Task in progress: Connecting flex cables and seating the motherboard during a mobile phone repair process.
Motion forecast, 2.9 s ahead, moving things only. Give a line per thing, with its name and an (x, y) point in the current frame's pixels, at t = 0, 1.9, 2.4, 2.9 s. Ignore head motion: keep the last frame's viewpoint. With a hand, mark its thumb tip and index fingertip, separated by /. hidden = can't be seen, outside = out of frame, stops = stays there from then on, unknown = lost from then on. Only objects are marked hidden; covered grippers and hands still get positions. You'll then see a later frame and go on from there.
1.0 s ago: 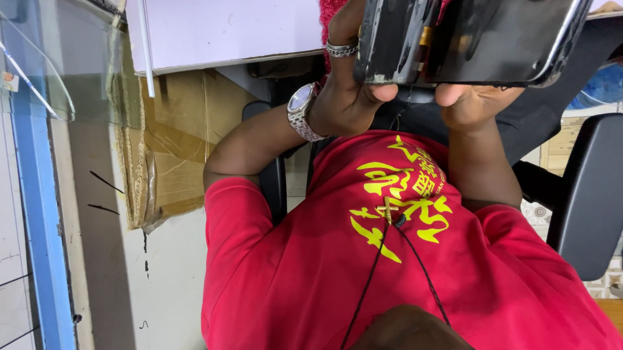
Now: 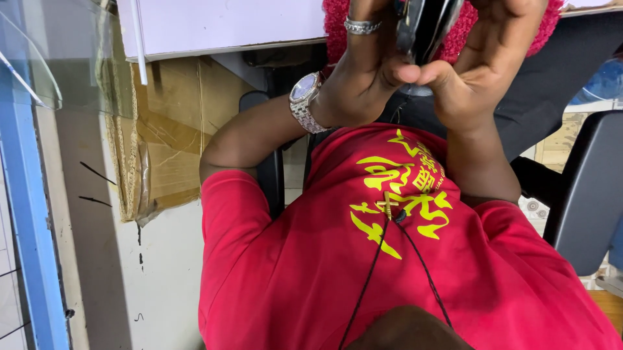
opened smartphone with flex cable: (426, 27) (417, 43) (396, 32) (383, 31)
right hand: (418, 76)/outside (467, 25)/(418, 19) (450, 29)/(424, 2) (404, 68)/(428, 2)

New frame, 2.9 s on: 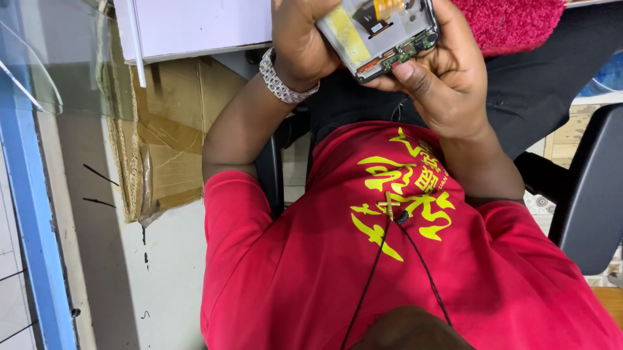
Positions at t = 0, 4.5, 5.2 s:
opened smartphone with flex cable: (378, 27) (399, 37) (396, 46)
left hand: outside/(327, 14) outside outside
right hand: (399, 65)/outside (421, 25)/(416, 10) (419, 33)/(414, 33)

